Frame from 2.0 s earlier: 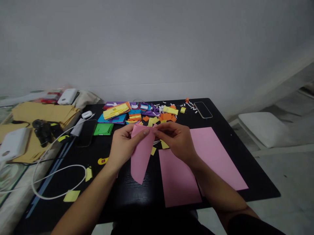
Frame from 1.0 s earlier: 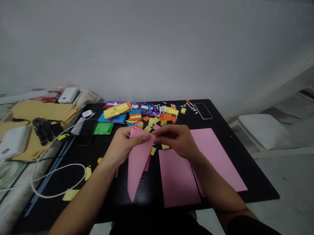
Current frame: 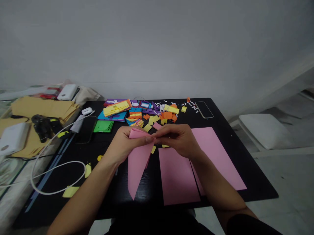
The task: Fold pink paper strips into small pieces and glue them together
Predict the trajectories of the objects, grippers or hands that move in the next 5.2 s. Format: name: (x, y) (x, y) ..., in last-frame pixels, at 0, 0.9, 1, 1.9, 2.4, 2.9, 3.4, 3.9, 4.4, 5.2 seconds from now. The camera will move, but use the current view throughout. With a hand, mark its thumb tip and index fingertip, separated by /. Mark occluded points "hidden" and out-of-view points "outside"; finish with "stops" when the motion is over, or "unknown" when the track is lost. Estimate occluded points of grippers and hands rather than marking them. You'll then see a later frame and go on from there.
pink paper piece: (139, 159) (139, 159) (139, 159) (142, 158) (143, 157) (152, 144) (147, 134) (158, 145) (161, 151) (165, 154)
left hand: (153, 139)/(149, 139) (153, 140)/(150, 140) (153, 141)/(150, 140) (143, 125)/(143, 130) (144, 124)/(144, 129) (152, 134)/(149, 139) (133, 123)/(131, 125) (149, 129)/(144, 132) (152, 138)/(152, 126) (153, 142)/(153, 133)
right hand: (153, 143)/(154, 137) (153, 144)/(154, 139) (153, 144)/(154, 139) (157, 131)/(159, 134) (158, 132)/(161, 133) (168, 118)/(168, 120) (165, 133)/(165, 125) (152, 131)/(155, 128) (154, 130)/(156, 127) (151, 137)/(155, 130)

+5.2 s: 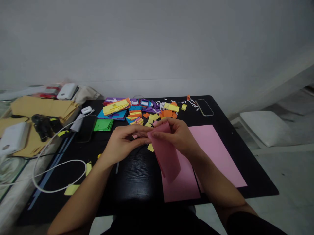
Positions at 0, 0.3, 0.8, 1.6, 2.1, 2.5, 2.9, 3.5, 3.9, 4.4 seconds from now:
pink paper piece: (165, 151) (165, 152) (164, 151) (161, 145) (158, 178) (155, 176) (151, 174) (153, 172) (156, 172) (152, 173)
left hand: (153, 140)/(153, 131) (152, 140)/(153, 131) (149, 135)/(147, 138) (145, 132)/(144, 138) (146, 161)/(145, 163) (135, 164)/(134, 169) (139, 170)/(138, 163) (142, 180)/(150, 168) (150, 178)/(152, 164) (141, 179)/(138, 165)
right hand: (150, 135)/(154, 128) (150, 135)/(154, 127) (149, 134)/(153, 127) (164, 117)/(162, 132) (146, 165)/(152, 168) (169, 166)/(174, 170) (164, 175)/(160, 175) (164, 180)/(155, 172) (171, 175)/(166, 164) (163, 173)/(159, 164)

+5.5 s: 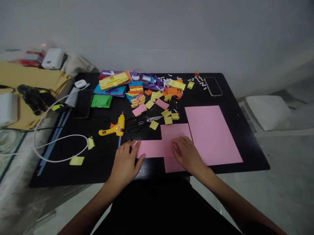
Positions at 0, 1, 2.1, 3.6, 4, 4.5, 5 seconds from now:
pink paper piece: (155, 148) (154, 154) (150, 159) (158, 147) (158, 148) (159, 149) (159, 151)
left hand: (143, 154)/(140, 141) (149, 147)/(150, 150) (140, 154)/(141, 157) (140, 144)/(136, 136) (139, 143)/(138, 138) (138, 142)/(139, 145) (131, 142)/(140, 145)
right hand: (172, 145)/(168, 143) (154, 145)/(153, 147) (163, 150)/(162, 152) (177, 139)/(175, 133) (177, 155)/(173, 132) (173, 155)/(170, 136) (175, 140)/(179, 147)

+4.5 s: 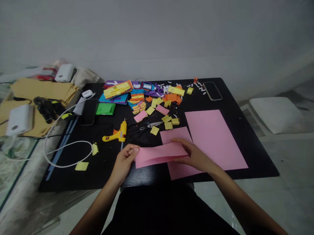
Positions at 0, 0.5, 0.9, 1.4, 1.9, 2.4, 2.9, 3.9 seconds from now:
pink paper piece: (160, 154) (160, 156) (160, 155) (159, 150) (161, 148) (160, 161) (156, 159) (162, 153)
left hand: (139, 148)/(140, 150) (133, 147)/(141, 150) (141, 153)/(141, 151) (138, 148)/(133, 144) (146, 157)/(143, 147) (147, 158)/(151, 159) (137, 151)/(138, 156) (156, 159)/(158, 147)
right hand: (174, 161)/(171, 141) (176, 146)/(180, 153) (177, 144)/(182, 135) (177, 145)/(176, 142) (178, 147)/(178, 140) (168, 158)/(166, 155) (172, 150)/(173, 154) (171, 155)/(168, 147)

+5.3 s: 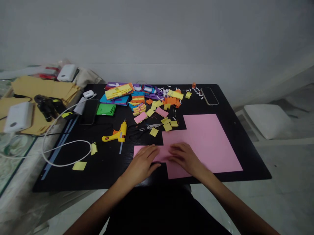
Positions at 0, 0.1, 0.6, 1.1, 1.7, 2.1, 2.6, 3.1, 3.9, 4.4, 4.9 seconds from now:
pink paper piece: (161, 154) (161, 154) (159, 156) (156, 158) (151, 148) (153, 143) (155, 153) (157, 166) stops
left hand: (159, 163)/(161, 151) (162, 162)/(163, 150) (152, 145)/(152, 147) (151, 145)/(152, 142) (134, 141)/(130, 135) (140, 149)/(139, 144) (144, 157)/(146, 160) (155, 154)/(159, 144) (155, 155)/(156, 143) stops
right hand: (169, 156)/(168, 152) (170, 154)/(168, 152) (170, 145)/(169, 138) (165, 139)/(164, 137) (168, 147)/(167, 139) (169, 144)/(169, 140) (171, 140)/(172, 131) (162, 143)/(158, 136) (165, 151)/(156, 141) (162, 153)/(155, 139) (162, 152)/(156, 139)

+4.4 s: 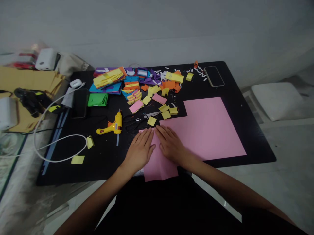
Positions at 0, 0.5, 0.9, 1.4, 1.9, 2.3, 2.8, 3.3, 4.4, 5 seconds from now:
pink paper piece: (158, 155) (158, 155) (158, 155) (157, 157) (156, 148) (155, 149) (151, 149) (145, 152) (145, 117) (145, 101)
left hand: (155, 145)/(155, 131) (155, 145)/(155, 131) (155, 145)/(154, 131) (153, 147)/(151, 132) (153, 143)/(150, 130) (153, 148)/(149, 132) (151, 149)/(147, 132) (148, 153)/(148, 141) (158, 108)/(166, 109) (158, 105)/(155, 107)
right hand: (161, 142)/(153, 128) (161, 142)/(154, 129) (161, 142)/(154, 128) (162, 141)/(154, 128) (163, 144)/(156, 131) (164, 144)/(160, 131) (165, 143)/(159, 131) (164, 142)/(158, 133) (151, 99)/(152, 99) (151, 97)/(153, 87)

